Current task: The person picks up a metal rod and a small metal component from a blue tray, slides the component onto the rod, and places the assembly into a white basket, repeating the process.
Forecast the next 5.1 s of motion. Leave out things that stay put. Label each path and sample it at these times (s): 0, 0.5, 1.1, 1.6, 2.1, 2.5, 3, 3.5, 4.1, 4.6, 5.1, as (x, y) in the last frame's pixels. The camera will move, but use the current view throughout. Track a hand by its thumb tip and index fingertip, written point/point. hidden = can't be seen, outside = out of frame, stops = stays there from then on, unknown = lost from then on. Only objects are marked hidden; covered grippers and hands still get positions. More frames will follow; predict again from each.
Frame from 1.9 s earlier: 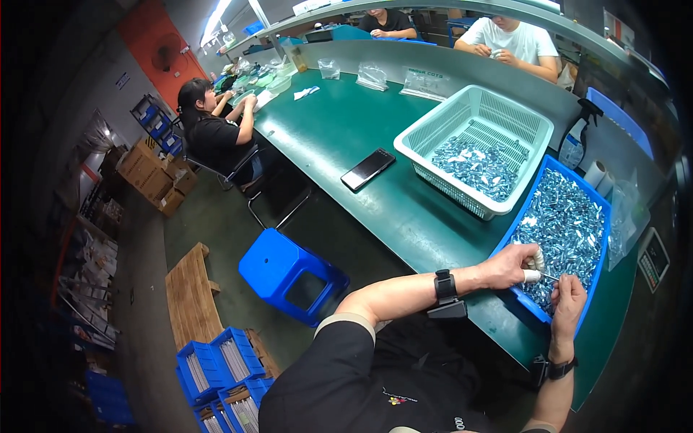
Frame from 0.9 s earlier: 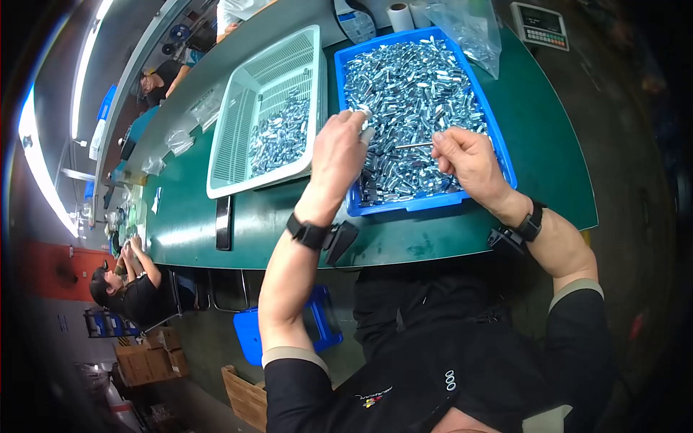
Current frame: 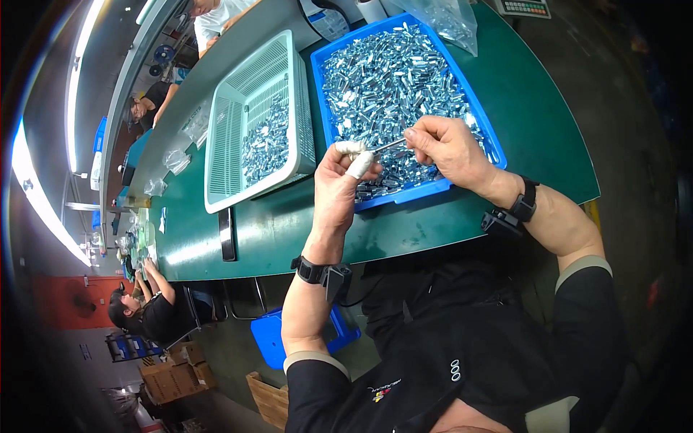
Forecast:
thin metal rod: (391, 144) (391, 151) (395, 157) (391, 133) (389, 141) (385, 155) (392, 158) (401, 127) (392, 149) stops
small metal sleeve: (370, 153) (378, 154) (387, 158) hidden hidden hidden hidden hidden hidden hidden hidden
small metal sleeve: hidden hidden hidden hidden hidden (363, 161) (381, 164) hidden hidden hidden hidden
small metal sleeve: hidden hidden hidden hidden hidden hidden hidden hidden (365, 157) (374, 159) (387, 154)
left hand: (367, 155)/(364, 147) (377, 157)/(371, 152) (386, 160)/(380, 157) (288, 143)/(273, 134) (353, 172)/(353, 164) (364, 171)/(359, 158) (383, 175)/(378, 161) (308, 149)/(298, 134) (366, 166)/(357, 149) (376, 165)/(366, 153) (385, 161)/(387, 151)
right hand: (407, 132)/(412, 149) (403, 139)/(416, 169) (400, 153)/(406, 162) (411, 120)/(416, 152) (404, 130)/(410, 158) (402, 147)/(410, 164) (400, 146)/(411, 169) (414, 114)/(415, 138) (407, 131)/(411, 155) (402, 140)/(407, 160) (403, 136)/(409, 162)

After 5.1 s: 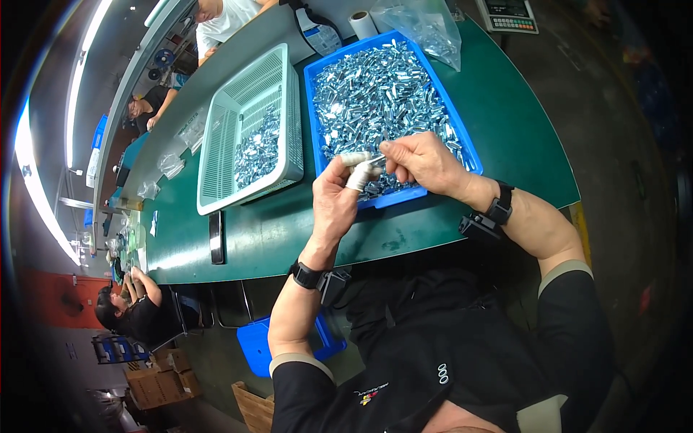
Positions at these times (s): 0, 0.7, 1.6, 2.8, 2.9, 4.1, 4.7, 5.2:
thin metal rod: (378, 159) (380, 163) (370, 153) (378, 153) (378, 154) (374, 148) (374, 162) (392, 161)
small metal sleeve: hidden hidden (351, 164) (365, 163) (366, 163) hidden hidden hidden
small metal sleeve: hidden hidden hidden hidden hidden hidden (360, 171) (376, 173)
left hand: (367, 169)/(369, 160) (375, 173)/(374, 163) (354, 173)/(348, 166) (363, 171)/(356, 163) (365, 171)/(358, 163) (349, 182)/(347, 177) (355, 178)/(351, 172) (376, 175)/(368, 171)
right hand: (384, 144)/(390, 169) (380, 155)/(386, 166) (387, 146)/(381, 143) (390, 137)/(385, 143) (390, 138)/(386, 144) (389, 137)/(394, 153) (387, 151)/(391, 159) (400, 147)/(412, 163)

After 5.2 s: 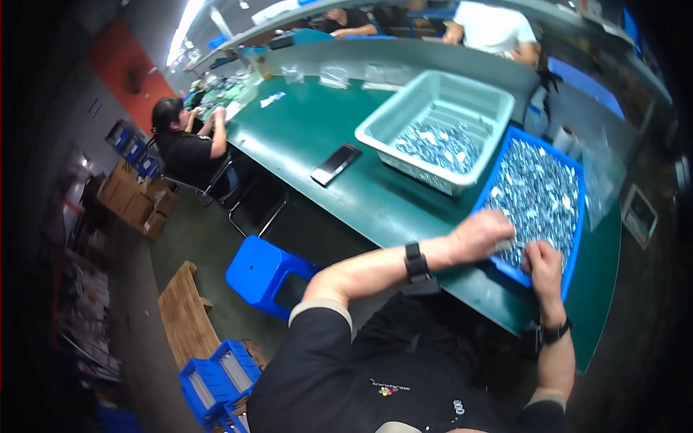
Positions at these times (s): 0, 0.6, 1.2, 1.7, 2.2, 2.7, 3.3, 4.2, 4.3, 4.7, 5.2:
thin metal rod: (519, 245) (523, 251) (523, 259) (521, 258) (521, 257) (522, 254) (533, 250) (535, 245) (532, 243) (528, 245) (520, 252)
small metal sleeve: hidden hidden hidden hidden hidden hidden hidden hidden (512, 231) (514, 239) (511, 246)
left hand: (508, 244)/(507, 237) (510, 252)/(508, 244) (508, 257)/(506, 249) (504, 255)/(504, 249) (503, 254)/(505, 247) (501, 251)/(506, 246) (502, 242)/(504, 230) (498, 222)/(499, 218) (505, 235)/(504, 226) (507, 250)/(506, 238) (508, 255)/(507, 243)
right hand: (532, 242)/(528, 258) (529, 247)/(526, 269) (529, 260)/(530, 267) (528, 257)/(528, 267) (526, 257)/(528, 265) (528, 257)/(528, 263) (554, 248)/(548, 257) (552, 245)/(545, 255) (551, 244)/(544, 255) (543, 246)/(539, 256) (533, 249)/(530, 257)

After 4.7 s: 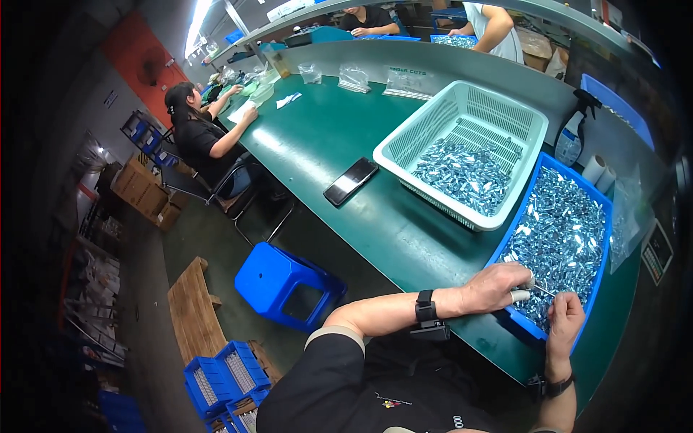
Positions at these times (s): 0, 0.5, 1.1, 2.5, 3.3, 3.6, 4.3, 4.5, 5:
right hand: (560, 295)/(554, 304) (549, 297)/(545, 304) (547, 297)/(539, 318) (546, 298)/(543, 306) (579, 275)/(582, 260) (545, 298)/(545, 298) stops

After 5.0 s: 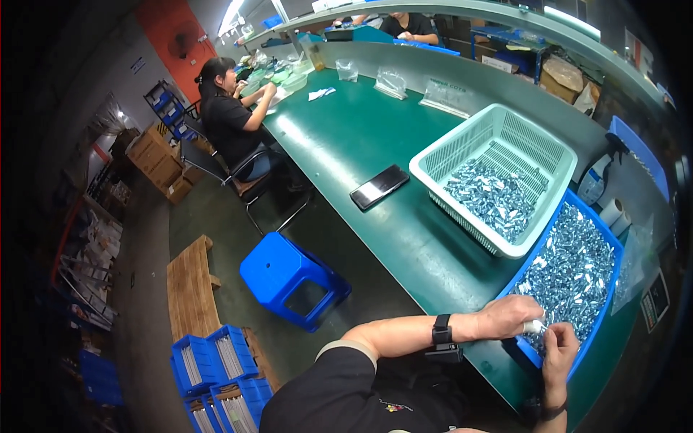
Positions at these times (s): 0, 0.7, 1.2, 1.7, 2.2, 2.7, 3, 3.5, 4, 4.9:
thin metal rod: (545, 328) (541, 330) (543, 327) (551, 322) (561, 314) (556, 322) (554, 312) (556, 318) stops
left hand: (533, 333)/(531, 323) (533, 332)/(531, 322) (534, 330)/(532, 321) (534, 324)/(534, 315) (526, 279)/(538, 266) (515, 290)/(523, 283) (513, 284)/(523, 276) (517, 284)/(523, 279) (524, 294)/(523, 290) (546, 304)/(545, 300)
right hand: (550, 329)/(547, 336) (546, 331)/(544, 339) (551, 327)/(545, 339) (566, 325)/(557, 338) (575, 321)/(563, 333) (571, 326)/(559, 339) (570, 319)/(558, 332) (573, 322)/(562, 335) (572, 324)/(561, 337) (569, 325)/(561, 328)

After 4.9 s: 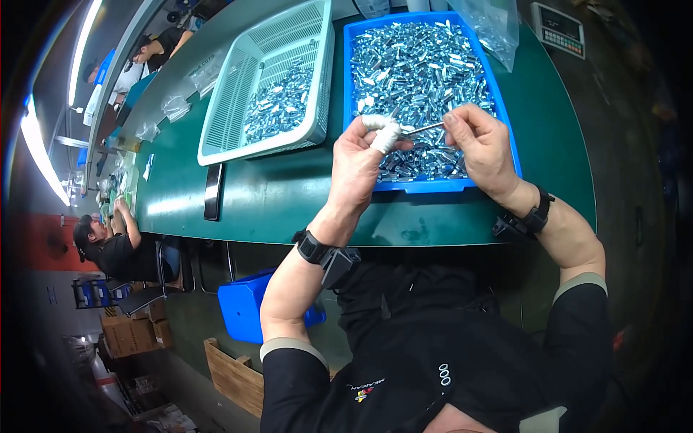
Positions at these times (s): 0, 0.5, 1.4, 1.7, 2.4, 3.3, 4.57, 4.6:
thin metal rod: (427, 128) (422, 137) (444, 120) (423, 115) (408, 142) (423, 127) outside outside
small metal sleeve: hidden hidden hidden hidden (386, 122) (411, 127) hidden hidden
left hand: (396, 127)/(395, 124) (416, 144)/(410, 136) (363, 117)/(354, 111) (333, 110)/(326, 90) (382, 131)/(384, 120) (402, 138)/(401, 123) (402, 151)/(400, 138) (402, 152)/(400, 139)
right hand: (447, 118)/(445, 129) (433, 125)/(441, 154) (466, 109)/(466, 132) (449, 102)/(451, 129) (427, 129)/(434, 145) (435, 120)/(436, 139) outside outside

